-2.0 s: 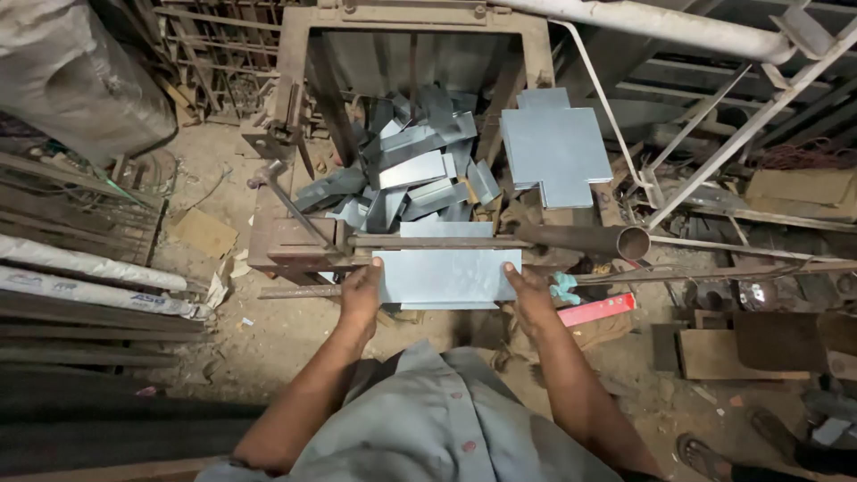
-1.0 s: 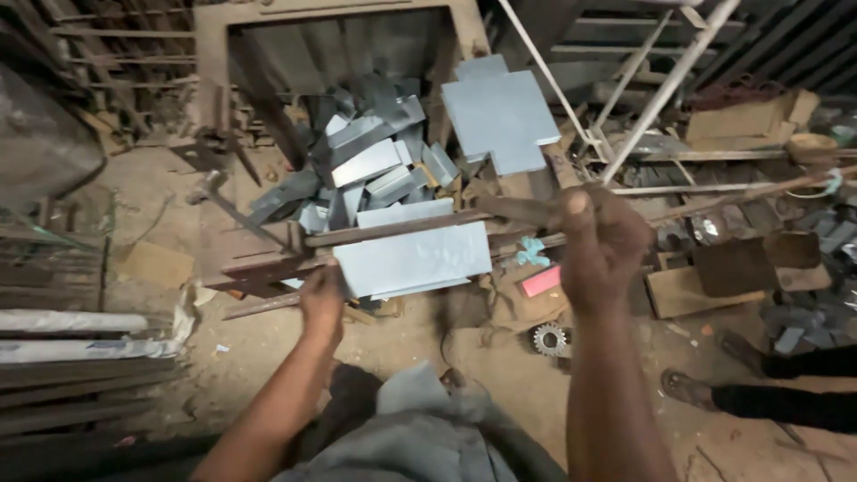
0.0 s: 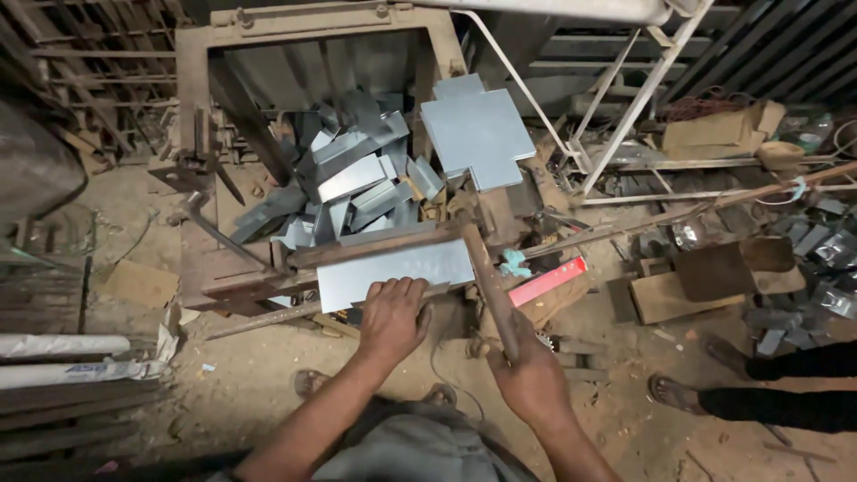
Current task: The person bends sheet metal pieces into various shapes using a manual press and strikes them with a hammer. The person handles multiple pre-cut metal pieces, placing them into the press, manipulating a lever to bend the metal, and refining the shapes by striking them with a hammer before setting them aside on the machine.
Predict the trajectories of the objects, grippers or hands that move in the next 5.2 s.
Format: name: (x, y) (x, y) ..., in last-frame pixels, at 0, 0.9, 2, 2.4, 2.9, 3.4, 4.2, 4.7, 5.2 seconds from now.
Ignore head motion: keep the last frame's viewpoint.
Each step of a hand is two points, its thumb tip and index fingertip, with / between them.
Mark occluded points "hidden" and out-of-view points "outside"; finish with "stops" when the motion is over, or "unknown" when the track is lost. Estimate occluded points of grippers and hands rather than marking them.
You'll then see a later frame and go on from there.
notched gray sheet metal piece: (394, 269) (403, 244) (398, 281) (398, 300) (340, 121) hidden hidden hidden hidden
notched gray sheet metal piece: (477, 133) (477, 133) (477, 133) (477, 133) (477, 133) (477, 133) (481, 131) (477, 133) (499, 137)
rusty pipe lever of the press: (493, 295) (500, 161) (484, 141) stops
left hand: (429, 307)/(423, 291) (450, 214)/(416, 213) (328, 304)/(335, 291) (381, 316)/(395, 302) (370, 172)/(349, 180) (385, 223)/(366, 239) stops
right hand: (490, 351)/(514, 308) (496, 208)/(506, 188) (410, 355)/(383, 331) (407, 413)/(393, 385) (475, 371)/(473, 364) (461, 340)/(459, 332) (483, 192)/(525, 170) (479, 190)/(534, 169) (520, 185)/(542, 173)

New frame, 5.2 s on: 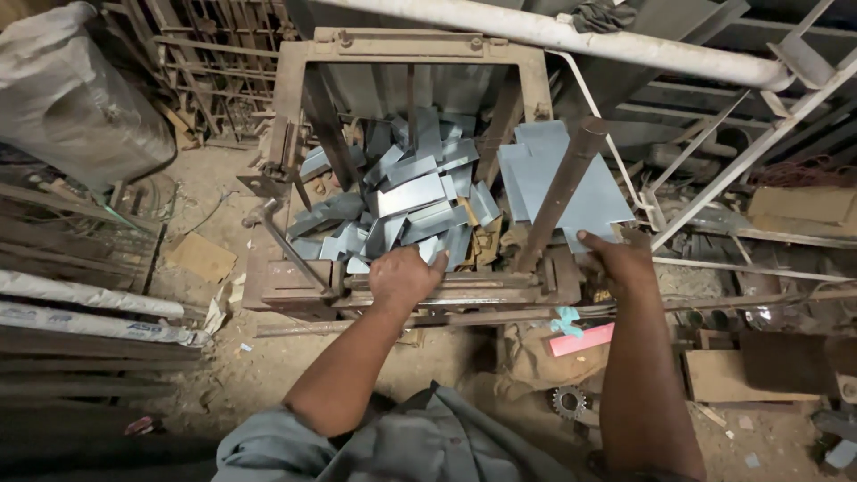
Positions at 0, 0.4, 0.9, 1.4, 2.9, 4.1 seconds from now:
notched gray sheet metal piece: (573, 187) (610, 204) (646, 381) (459, 363) (445, 323) (443, 314)
left hand: (444, 254)/(415, 264) (448, 259)/(415, 266) (451, 310)/(432, 277) (386, 346)/(400, 343) (378, 318)/(389, 325) (376, 302)/(387, 311)
right hand: (585, 237)/(611, 228) (636, 238)/(635, 238) (756, 427)/(730, 429) (537, 361)/(527, 356) (513, 304)/(503, 308) (506, 302)/(497, 303)

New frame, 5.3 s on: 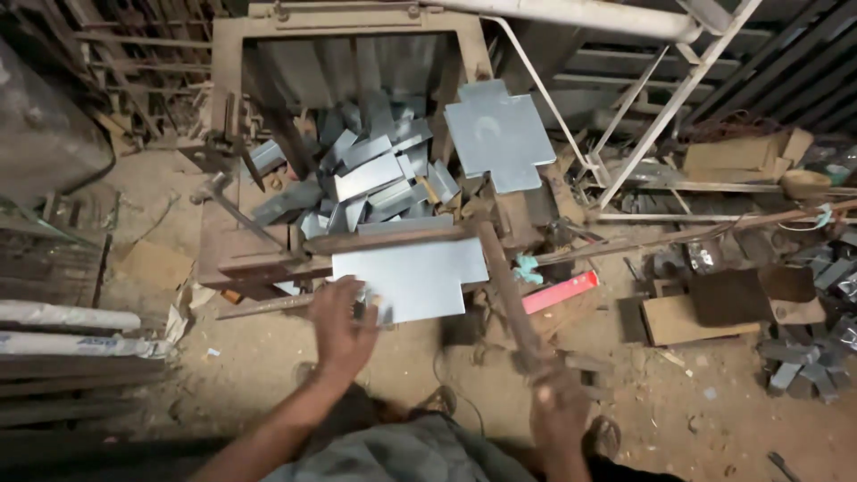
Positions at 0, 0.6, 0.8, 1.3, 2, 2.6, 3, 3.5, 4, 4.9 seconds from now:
notched gray sheet metal piece: (410, 272) (411, 260) (412, 258) (403, 255) (427, 206) (401, 249) (391, 259) (381, 251) (410, 282) (406, 254)
rusty pipe lever of the press: (510, 301) (511, 280) (509, 278) (516, 283) (496, 121) stops
left hand: (372, 300)/(358, 284) (443, 327)/(434, 270) (438, 321)/(435, 267) (436, 297)/(434, 261) (442, 199)/(431, 166) (361, 275)/(329, 235) (384, 353)/(390, 322) (356, 314)/(353, 295) (340, 279)/(350, 278) (342, 263)/(351, 266)
right hand: (541, 375)/(535, 374) (490, 337)/(519, 294) (490, 342)/(526, 288) (539, 289)/(521, 280) (467, 210)/(479, 195) (434, 317)/(410, 295) (411, 333)/(392, 308) (489, 264)/(494, 250) (477, 293)/(471, 288) (471, 239)/(468, 237)

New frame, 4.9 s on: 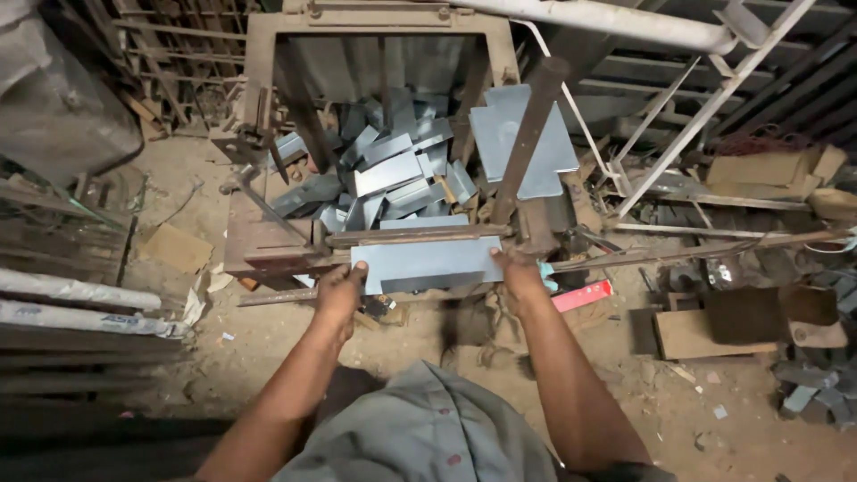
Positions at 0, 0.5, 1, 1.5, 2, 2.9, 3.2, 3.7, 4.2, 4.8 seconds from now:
notched gray sheet metal piece: (427, 260) (431, 266) (432, 266) (432, 266) (431, 267) (437, 241) (439, 248) (445, 230) (452, 254) (427, 259)
rusty pipe lever of the press: (528, 139) (528, 139) (528, 139) (528, 139) (528, 139) (529, 299) (524, 289) (554, 208) (535, 134) (535, 134)
left hand: (364, 262)/(372, 266) (363, 258)/(371, 262) (363, 259)/(372, 264) (364, 260)/(372, 264) (362, 262)/(372, 269) (422, 281)/(413, 254) (462, 294)/(456, 269) (471, 229)/(443, 223) (441, 279)/(445, 236) (379, 295)/(383, 278)
right hand: (493, 252)/(490, 249) (490, 259)/(481, 260) (492, 255)/(484, 257) (492, 254)/(483, 260) (611, 220)/(589, 209) (553, 350)/(551, 359) (510, 345)/(535, 329) (598, 221)/(576, 210) (476, 288)/(482, 285) (425, 335)/(405, 316)

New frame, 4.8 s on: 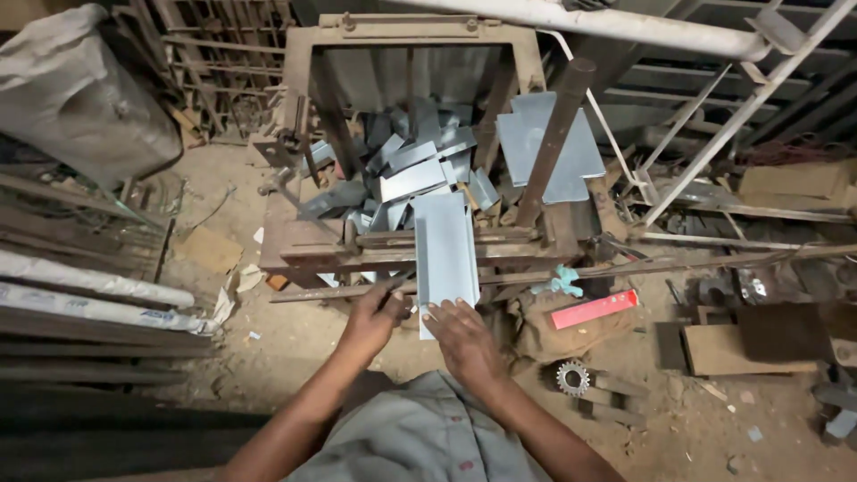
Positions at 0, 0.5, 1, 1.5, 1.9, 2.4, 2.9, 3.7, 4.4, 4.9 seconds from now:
notched gray sheet metal piece: (445, 261) (436, 252) (443, 232) (436, 244) (434, 244) (419, 265) (414, 258) (419, 116) hidden hidden
metal hammer: (303, 209) (303, 209) (286, 192) (426, 117) (581, 259) (579, 210) (486, 220) (541, 319) (398, 263) (279, 212)
left hand: (399, 297)/(402, 280) (421, 276)/(418, 272) (426, 279)/(424, 262) (417, 261)/(428, 266) (421, 259)/(431, 269) (399, 267)/(388, 256) (391, 267)/(384, 259) (404, 143)/(415, 167) (423, 282)/(423, 273) (281, 191)/(268, 195)
right hand: (444, 335)/(425, 317) (410, 335)/(407, 317) (298, 209)/(300, 192) (430, 183)/(427, 153) (524, 273)/(521, 270) (566, 254)/(568, 255) (495, 258)/(499, 249) (533, 351)/(527, 347) (424, 318)/(422, 268) (411, 307)/(407, 271)

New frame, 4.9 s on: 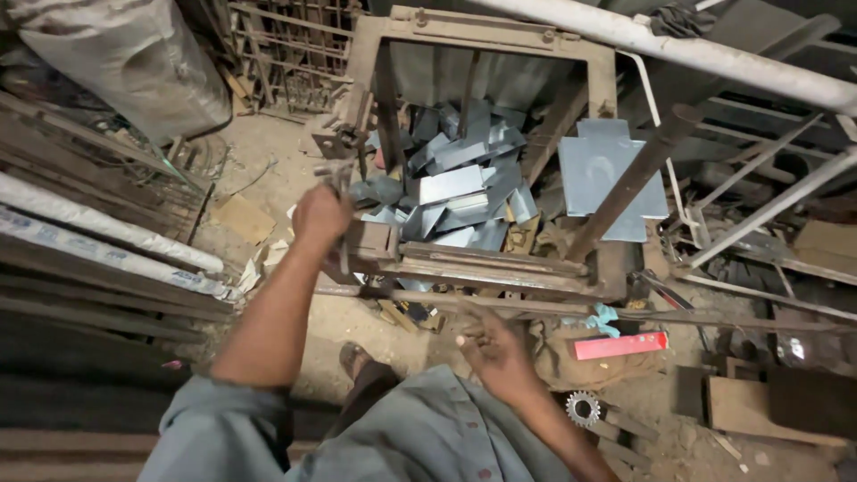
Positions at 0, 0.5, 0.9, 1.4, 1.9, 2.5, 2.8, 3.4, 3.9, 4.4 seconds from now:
notched gray sheet metal piece with smudge: (612, 178) (612, 178) (630, 186) (636, 191) (662, 190) (580, 369) (501, 342) (499, 328) (504, 320) (506, 325)
metal hammer: (340, 214) (362, 206) (354, 223) stops
left hand: (348, 195)/(333, 197) (401, 193)/(379, 174) (464, 246)/(436, 243) (464, 248)/(435, 248) (462, 252)/(437, 245) (481, 339)/(492, 337) (436, 325)/(441, 325) (439, 294)/(443, 296) (445, 293)/(448, 296) (449, 294)/(452, 296)
right hand: (462, 344)/(464, 305) (654, 290)/(660, 287) (606, 243)/(661, 234) (622, 240)/(655, 234) (711, 223)/(718, 218) (688, 400)/(687, 377) (579, 361)/(565, 351) (574, 350)/(564, 340) (580, 330)/(573, 327) (581, 333)/(572, 330)

